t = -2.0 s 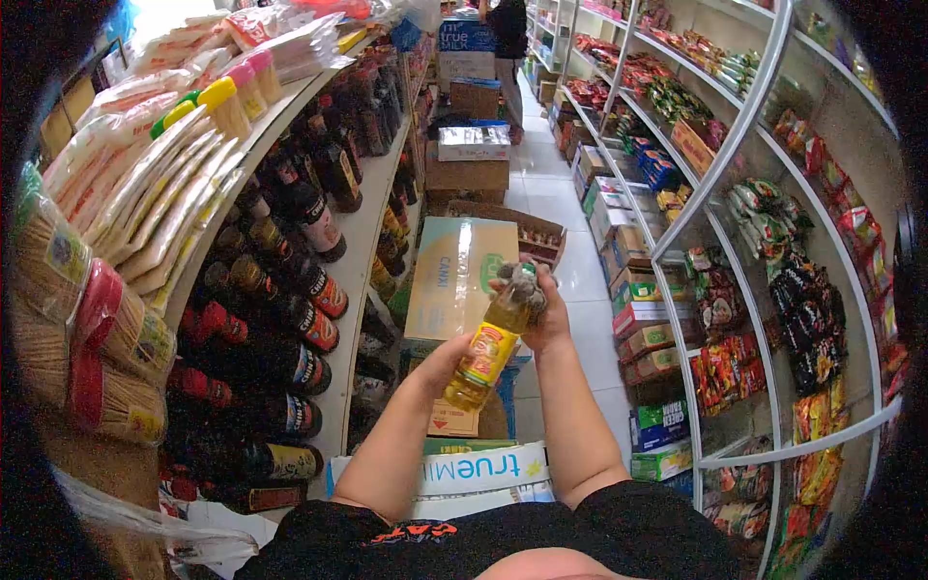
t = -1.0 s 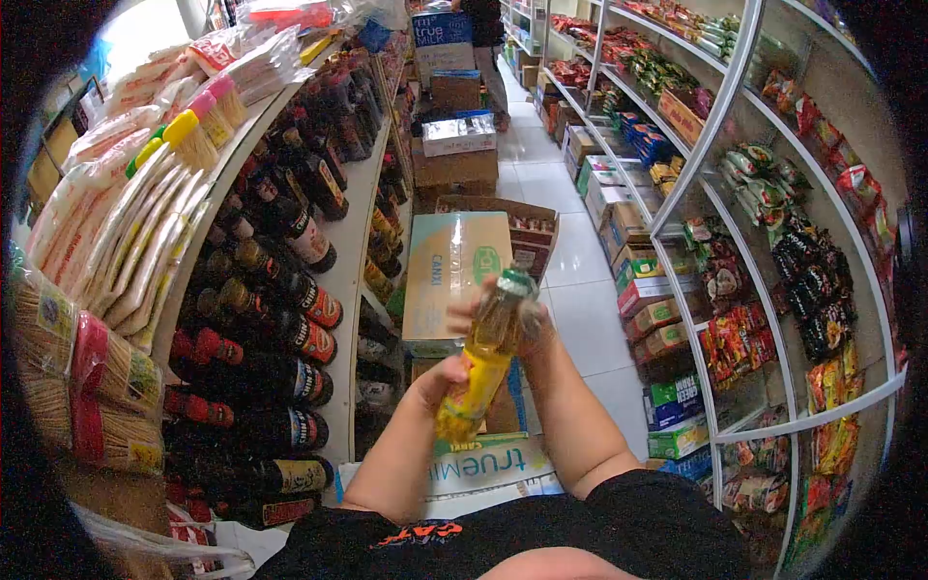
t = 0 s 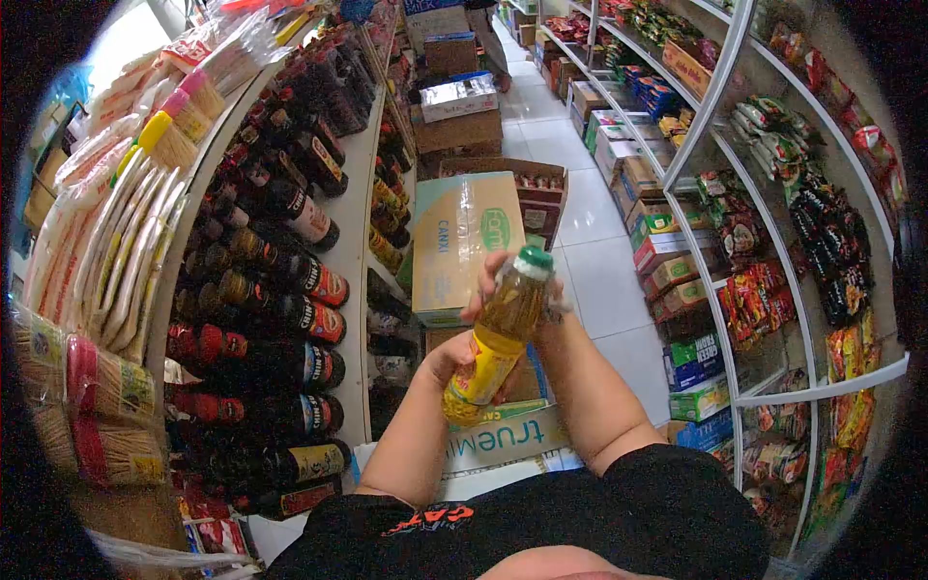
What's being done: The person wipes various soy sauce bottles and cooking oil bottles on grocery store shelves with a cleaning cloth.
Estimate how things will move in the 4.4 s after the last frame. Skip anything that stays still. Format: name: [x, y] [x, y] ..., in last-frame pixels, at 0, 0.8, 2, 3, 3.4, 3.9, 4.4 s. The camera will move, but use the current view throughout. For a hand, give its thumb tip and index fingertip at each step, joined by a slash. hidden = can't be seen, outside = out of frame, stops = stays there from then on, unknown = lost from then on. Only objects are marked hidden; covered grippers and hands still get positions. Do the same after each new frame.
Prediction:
yellow cooking oil bottle with green cap: [496, 342] [422, 283] [426, 296] [489, 301] [437, 304] [485, 297] [426, 311]
gray cleaning cloth: [551, 299] [459, 260] [453, 274] [515, 239] [446, 285] [508, 236] [446, 290]
left hand: [470, 357]/[520, 345] [454, 294]/[422, 275] [402, 287]/[425, 271] [492, 295]/[479, 278] [412, 285]/[434, 272] [474, 285]/[486, 282] [391, 295]/[419, 278]
right hand: [556, 271]/[493, 259] [457, 266]/[447, 261] [438, 286]/[436, 266] [491, 244]/[492, 227] [441, 299]/[427, 276] [489, 239]/[488, 218] [441, 310]/[425, 290]

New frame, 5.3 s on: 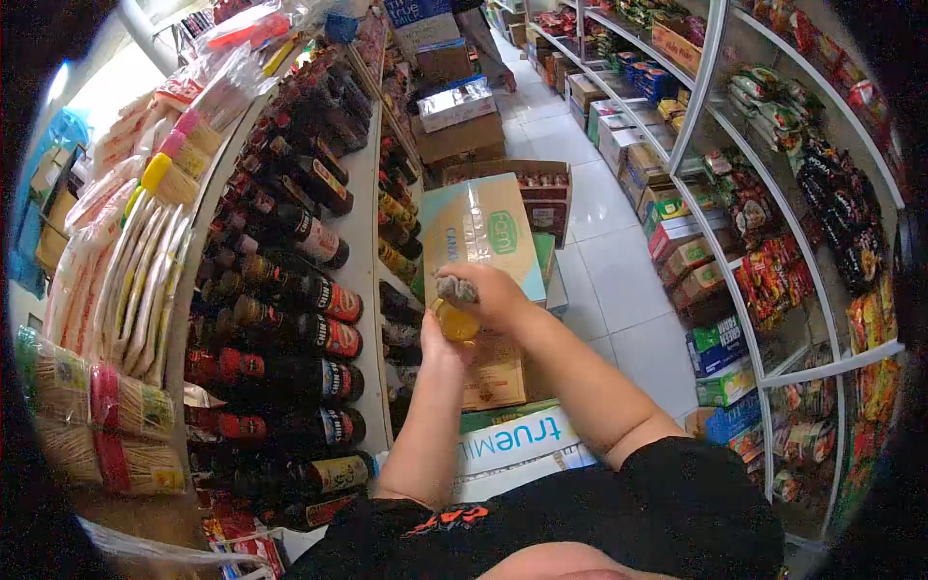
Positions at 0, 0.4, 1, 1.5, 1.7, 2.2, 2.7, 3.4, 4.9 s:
yellow cooking oil bottle with green cap: [455, 315] [456, 332] [443, 327] [467, 319] [475, 301] [454, 299] [491, 296] [445, 286] outside
gray cleaning cloth: [455, 289] [459, 314] [437, 312] [456, 282] [469, 260] [446, 281] [484, 246] [449, 288] [449, 350]
left hand: [433, 301]/[454, 285] [427, 304]/[445, 288] [417, 307]/[435, 291] [438, 289]/[455, 277] [456, 284]/[455, 271] [429, 293]/[440, 279] [466, 284]/[483, 284] [429, 290]/[445, 281] outside
right hand: [454, 309]/[437, 281] [463, 339]/[447, 332] [443, 331]/[420, 302] [450, 296]/[450, 276] [465, 265]/[469, 247] [449, 286]/[441, 268] [495, 234]/[495, 216] [452, 287]/[451, 275] [446, 338]/[443, 353]

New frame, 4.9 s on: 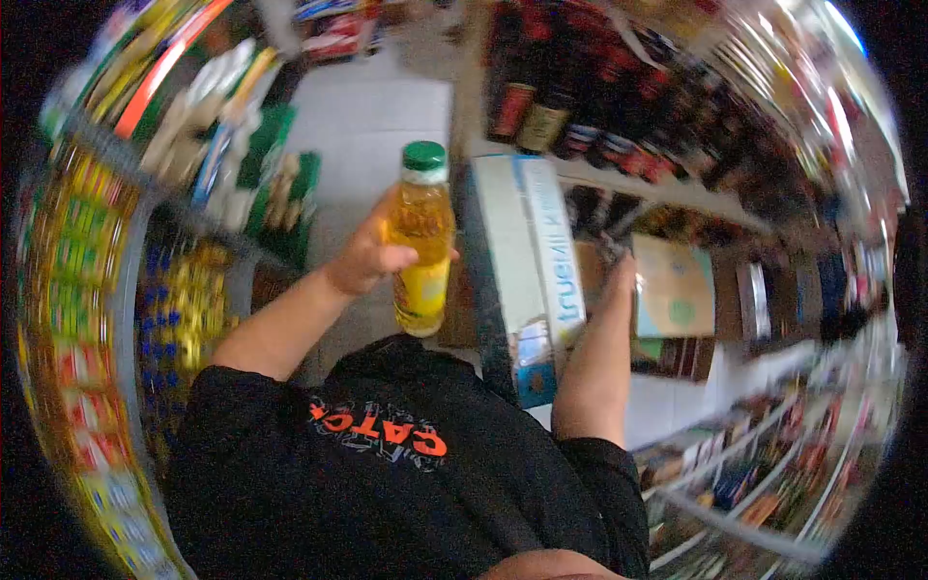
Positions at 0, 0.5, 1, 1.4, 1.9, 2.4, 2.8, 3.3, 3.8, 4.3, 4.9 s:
yellow cooking oil bottle with green cap: [422, 244] [242, 337] [210, 272] [214, 255] [222, 259] [218, 260] [218, 260] hidden hidden hidden hidden
gray cleaning cloth: [615, 249] [601, 249] [585, 240] [571, 239] [564, 234] [563, 240] [557, 234] [558, 241] [565, 247] [561, 240] [562, 231]
left hand: [418, 263]/[438, 197] [244, 306]/[240, 304] [223, 264]/[212, 273] [229, 252]/[215, 262] [228, 249]/[214, 256] [268, 273]/[255, 270] [342, 266]/[331, 251] [424, 172]/[416, 157] [460, 135]/[465, 129] [452, 138]/[453, 138] [390, 137]/[396, 123]
right hand: [628, 249]/[612, 244] [612, 236]/[595, 233] [592, 226]/[605, 221] [573, 233]/[586, 232] [565, 232]/[579, 235] [563, 235]/[578, 236] [561, 236]/[572, 238] [563, 240]/[571, 239] [569, 246]/[574, 245] [565, 239]/[572, 239] [562, 237]/[573, 239]

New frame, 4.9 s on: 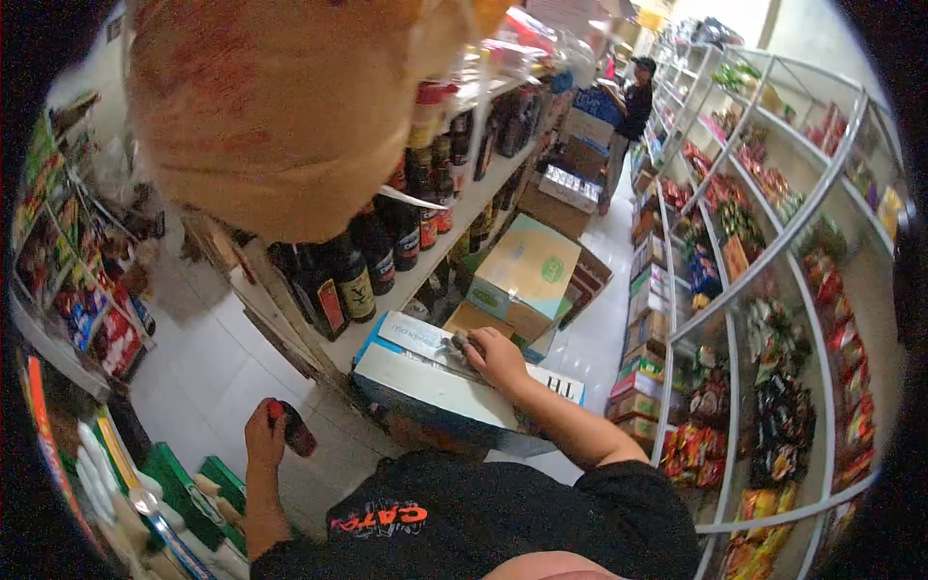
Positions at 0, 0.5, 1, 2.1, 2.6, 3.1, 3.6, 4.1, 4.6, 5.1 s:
gray cleaning cloth: [463, 344] [488, 323] [611, 339] [495, 343] [483, 341] [538, 335] [524, 350] [501, 363] [534, 358] [532, 358]
dark soy sauce bottle with red cap: [291, 428] [457, 423] [542, 345] [528, 368] [529, 377] [537, 381] [542, 390] [583, 373] [588, 380] [573, 393]
left hand: [285, 417]/[274, 402] [393, 386]/[380, 343] [553, 310]/[531, 282] [532, 371]/[512, 345] [536, 397]/[518, 372] [542, 412]/[549, 351] [540, 417]/[507, 365] [515, 373]/[499, 365] [532, 365]/[523, 359] [521, 367]/[514, 363]
right hand: [469, 348]/[473, 339] [505, 321]/[500, 317] [632, 326]/[617, 319] [498, 337]/[486, 335] [484, 337]/[472, 337] [571, 323]/[526, 264] [517, 426]/[542, 364] [607, 381]/[626, 344] [590, 403]/[618, 366] [563, 412]/[572, 374]

